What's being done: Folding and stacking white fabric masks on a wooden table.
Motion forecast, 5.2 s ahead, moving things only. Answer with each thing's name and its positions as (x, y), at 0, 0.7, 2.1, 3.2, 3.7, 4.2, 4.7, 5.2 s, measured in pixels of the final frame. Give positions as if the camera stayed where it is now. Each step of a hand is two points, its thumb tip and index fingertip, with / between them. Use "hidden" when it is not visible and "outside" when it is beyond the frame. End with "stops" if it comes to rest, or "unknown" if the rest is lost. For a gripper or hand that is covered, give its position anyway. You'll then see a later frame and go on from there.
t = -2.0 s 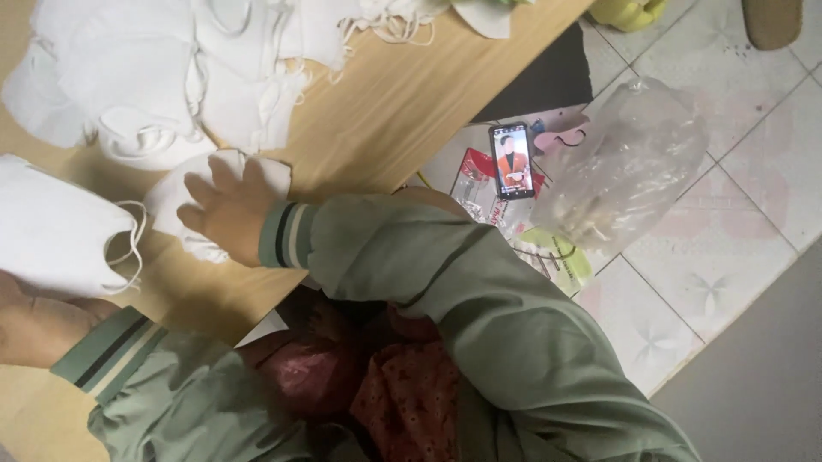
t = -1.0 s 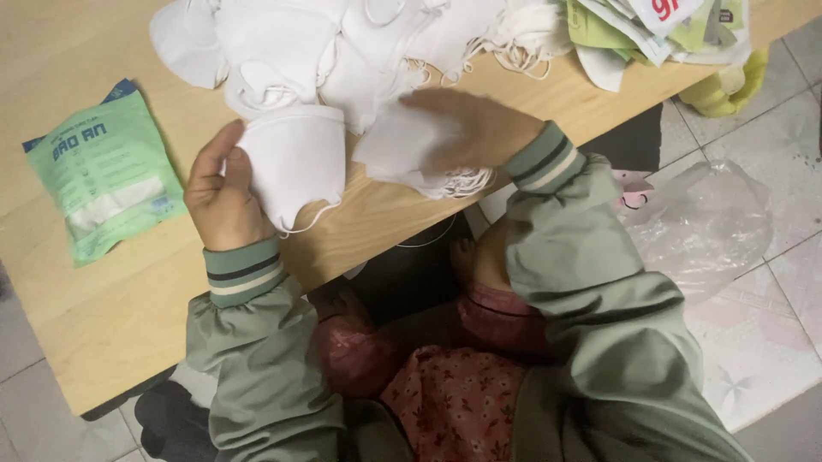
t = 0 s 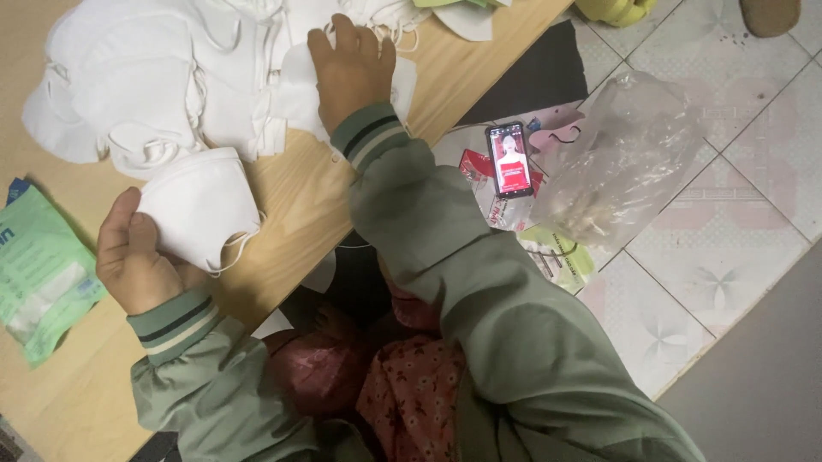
stack of folded white masks: (199, 205) (209, 216) (215, 216) (236, 202) (233, 201) (219, 210) (232, 202) (214, 205)
small bundle of white masks: (340, 92) (312, 138) stops
left hand: (142, 224)/(131, 194) (148, 202)/(148, 186) (169, 219)/(160, 195) (149, 202)/(181, 187) (151, 204)/(194, 196) (137, 203)/(176, 193) (165, 198)/(171, 186) (161, 200)/(156, 190)
right hand: (337, 79)/(319, 36) (237, 157)/(247, 138) (356, 60)/(347, 52) (267, 126)/(256, 122) (262, 136)/(253, 132) (264, 122)/(252, 122) (333, 98)/(335, 49) (332, 63)/(331, 55)

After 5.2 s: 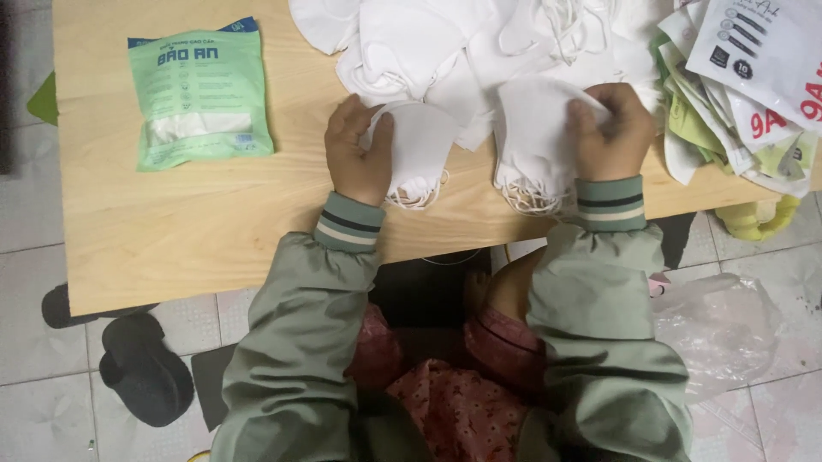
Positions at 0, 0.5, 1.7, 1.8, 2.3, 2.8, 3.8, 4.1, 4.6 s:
stack of folded white masks: (415, 148) (419, 160) (415, 142) (415, 144) (417, 162) (415, 137) (401, 162) stops
white folded mask: (539, 126) (450, 151) hidden hidden hidden hidden hidden hidden hidden
white folded mask: hidden hidden (539, 133) (544, 126) (442, 153) hidden hidden hidden hidden
left hand: (386, 118)/(383, 108) (399, 122)/(401, 114) (381, 114)/(385, 105) (381, 116)/(386, 107) (400, 118)/(400, 110) (378, 109)/(379, 99) (366, 123)/(367, 114) stops
right hand: (577, 106)/(585, 101) (476, 125)/(485, 117) (573, 113)/(579, 106) (581, 104)/(589, 102) (464, 126)/(470, 113) (527, 128)/(574, 85) (420, 126)/(423, 112) (532, 116)/(544, 102) (568, 156)/(595, 131)

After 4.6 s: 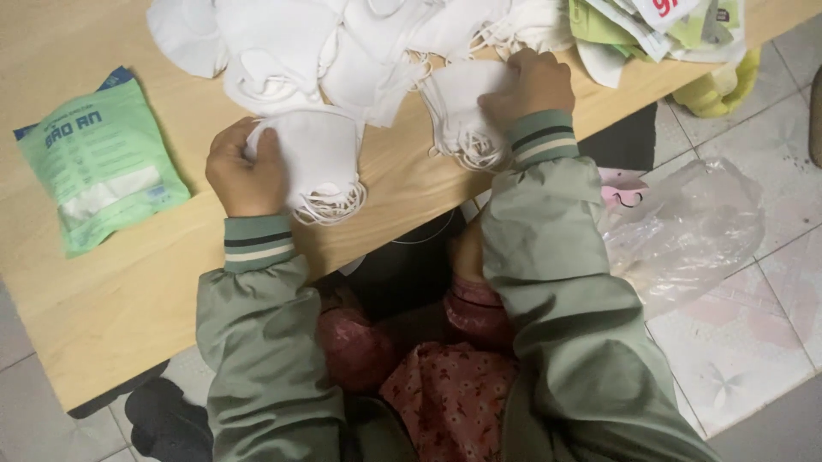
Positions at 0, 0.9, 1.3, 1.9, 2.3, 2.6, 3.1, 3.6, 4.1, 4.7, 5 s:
stack of folded white masks: (315, 157) (325, 156) (325, 170) (323, 146) (324, 149) (323, 147) (316, 148) (322, 177) (313, 152) stops
white folded mask: (469, 100) (403, 106) (354, 149) hidden hidden hidden hidden hidden hidden hidden hidden
white folded mask: hidden hidden hidden hidden (456, 106) (453, 105) (421, 68) (350, 157) hidden hidden hidden
white folded mask: hidden hidden hidden hidden hidden hidden hidden hidden hidden (446, 105) (422, 83)
left hand: (267, 138)/(261, 126) (282, 134)/(277, 122) (297, 135)/(303, 119) (267, 130)/(272, 114) (266, 126)/(272, 115) (264, 126)/(270, 113) (270, 129)/(270, 114) (297, 134)/(297, 120) (266, 137)/(229, 93) (269, 138)/(272, 117) (266, 129)/(269, 116)
right hand: (492, 101)/(510, 67) (435, 76)/(443, 68) (379, 113)/(383, 102) (464, 108)/(481, 64) (470, 108)/(487, 75) (483, 101)/(488, 77) (461, 71)/(468, 62) (381, 138)/(378, 129) (461, 96)/(475, 73) (481, 102)/(485, 87) (455, 76)/(467, 70)

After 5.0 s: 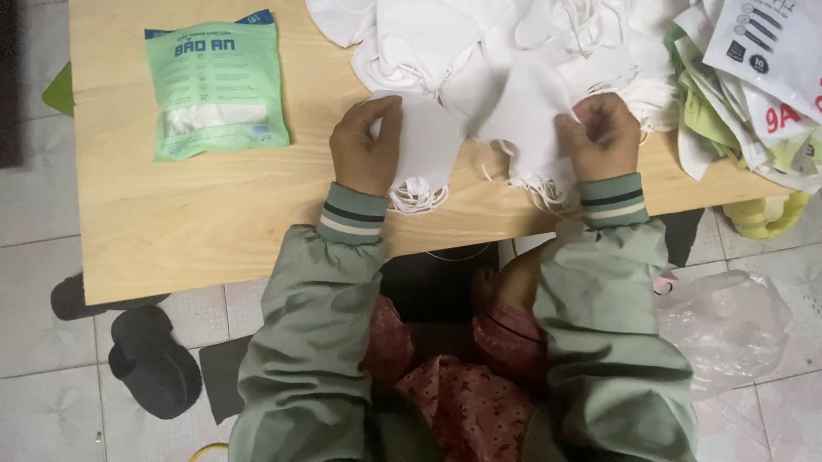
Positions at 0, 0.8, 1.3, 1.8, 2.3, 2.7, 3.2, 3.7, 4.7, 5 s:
white folded mask: hidden hidden (540, 143) (535, 133) (458, 137) (449, 129) (449, 142) hidden hidden hidden
left hand: (392, 109)/(399, 98) (387, 106)/(391, 108) (382, 109)/(384, 111) (398, 112)/(401, 111) (407, 116)/(420, 122) (392, 115)/(407, 121) (409, 118)/(414, 111) (391, 122)/(376, 73) (387, 123)/(392, 99) (380, 131)/(385, 109)
right hand: (562, 116)/(576, 113) (546, 137)/(569, 118) (574, 132)/(577, 122) (581, 105)/(590, 95) (500, 113)/(505, 104) (509, 110)/(509, 107) (494, 120)/(497, 114) (543, 137)/(562, 114) (533, 153)/(550, 131) (526, 145)/(552, 117)

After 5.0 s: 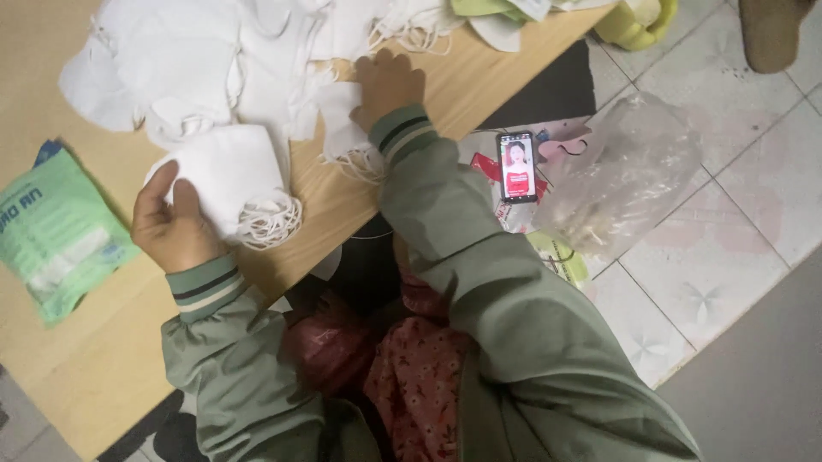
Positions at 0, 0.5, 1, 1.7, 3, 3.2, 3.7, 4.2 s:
stack of folded white masks: (234, 177) (237, 187) (248, 215) (252, 187) (264, 191) (247, 176) (253, 177) (263, 183)
white folded mask: hidden (331, 106) (243, 201) hidden hidden hidden hidden hidden
white folded mask: hidden hidden hidden (360, 112) (271, 177) hidden hidden hidden
white folded mask: hidden hidden hidden hidden hidden hidden (364, 117) (323, 96)
left hand: (184, 189)/(171, 167) (195, 197)/(187, 180) (191, 193)/(201, 197) (202, 180)/(201, 196) (222, 170)/(228, 168) (199, 177)/(203, 166) (203, 174)/(202, 164) (225, 179)/(200, 152)
right hand: (363, 107)/(367, 69) (337, 80)/(340, 75) (237, 179)/(235, 160) (379, 118)/(388, 84) (281, 145)/(278, 131) (356, 109)/(360, 84) (395, 109)/(392, 98) (353, 78)/(356, 68)

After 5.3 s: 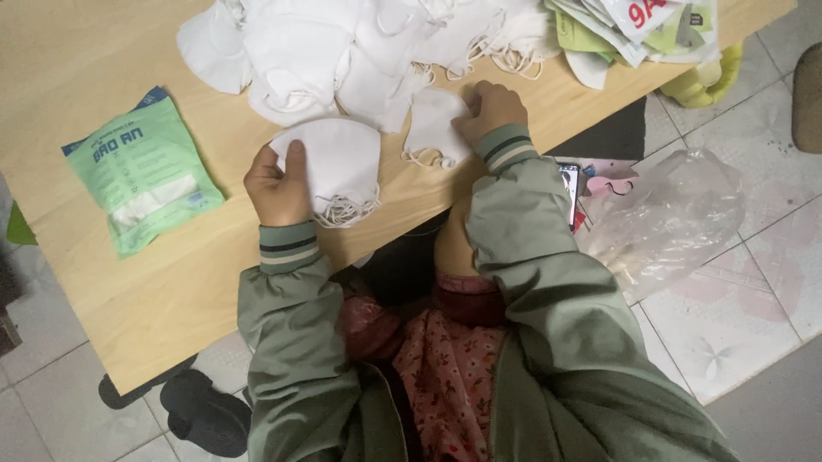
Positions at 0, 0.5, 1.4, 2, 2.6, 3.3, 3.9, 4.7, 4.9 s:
stack of folded white masks: (334, 163) (329, 166) (284, 149) (278, 143) (311, 156) (322, 169) (324, 162) stops
white folded mask: (437, 124) (394, 109) hidden hidden hidden hidden hidden hidden hidden
white folded mask: hidden hidden hidden hidden hidden (411, 89) (401, 96) (403, 99) (391, 82)
left hand: (295, 146)/(297, 144) (294, 147)/(286, 144) (232, 149)/(240, 145) (225, 148)/(230, 136) (275, 157)/(213, 122) (270, 144)/(277, 134) (280, 147)/(280, 143) (289, 147)/(285, 138) (286, 147)/(282, 141)
right hand: (465, 121)/(473, 108) (423, 83)/(431, 75) (311, 76)/(319, 15) (335, 63)/(338, 14) (426, 81)/(425, 50) (339, 120)/(330, 110) (424, 98)/(439, 56) (434, 65)/(434, 61) (425, 62)/(433, 56)

